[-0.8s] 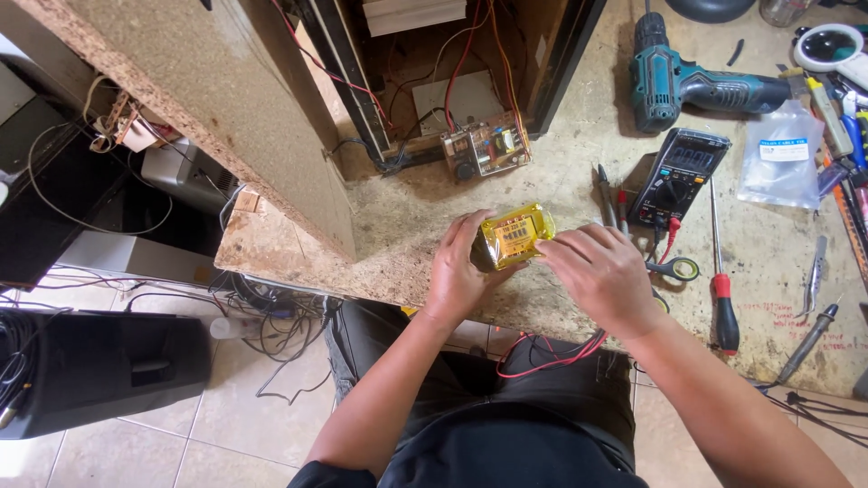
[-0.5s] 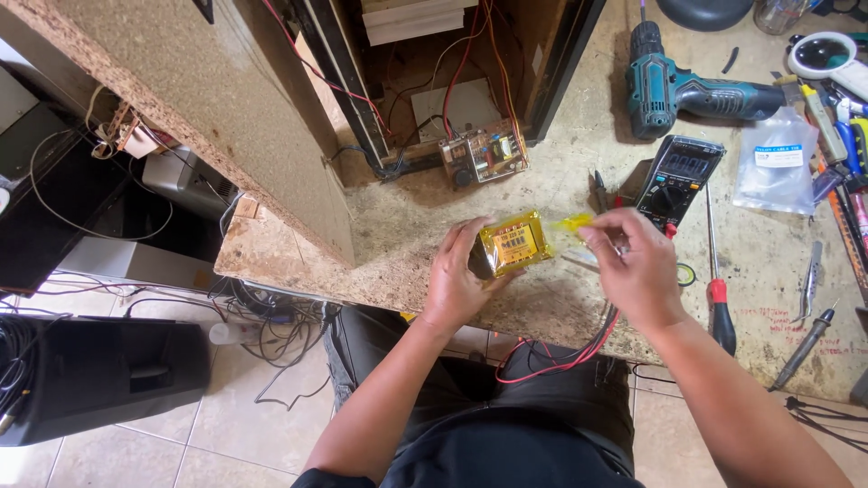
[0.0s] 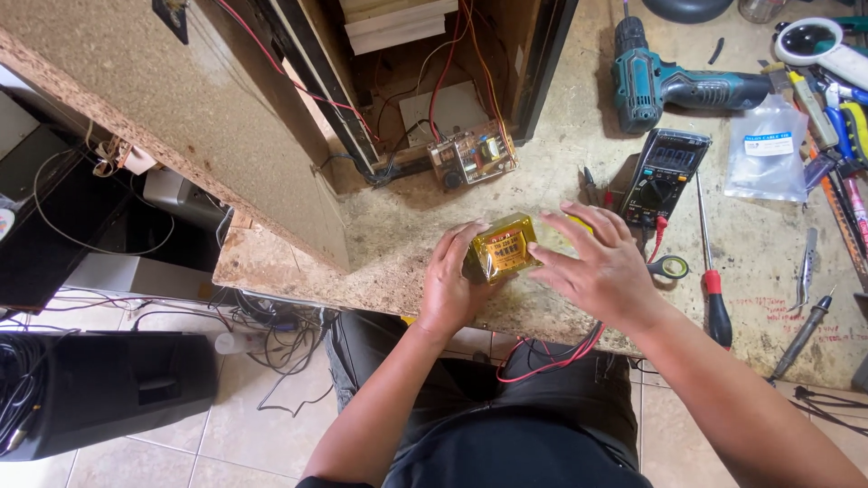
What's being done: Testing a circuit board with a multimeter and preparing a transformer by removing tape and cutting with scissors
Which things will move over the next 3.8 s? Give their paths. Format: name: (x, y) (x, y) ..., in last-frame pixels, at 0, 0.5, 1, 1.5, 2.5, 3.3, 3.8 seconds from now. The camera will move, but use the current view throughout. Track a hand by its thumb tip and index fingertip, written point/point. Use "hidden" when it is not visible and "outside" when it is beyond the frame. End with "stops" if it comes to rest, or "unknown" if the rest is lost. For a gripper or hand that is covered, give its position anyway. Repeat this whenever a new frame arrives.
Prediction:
piece of yellow and clear tape: (578, 224) (562, 228) (549, 232) (527, 195) stops
left hand: (509, 276)/(486, 226) (513, 276)/(487, 227) (512, 275)/(486, 227) (509, 266)/(470, 215) (507, 267)/(469, 215) (502, 249)/(482, 260) (496, 243)/(468, 271)
right hand: (537, 269)/(532, 252) (541, 270)/(536, 267) (555, 273)/(519, 275) (531, 273)/(518, 260) (529, 268)/(520, 266) (629, 294)/(638, 262) (574, 289)/(567, 272)

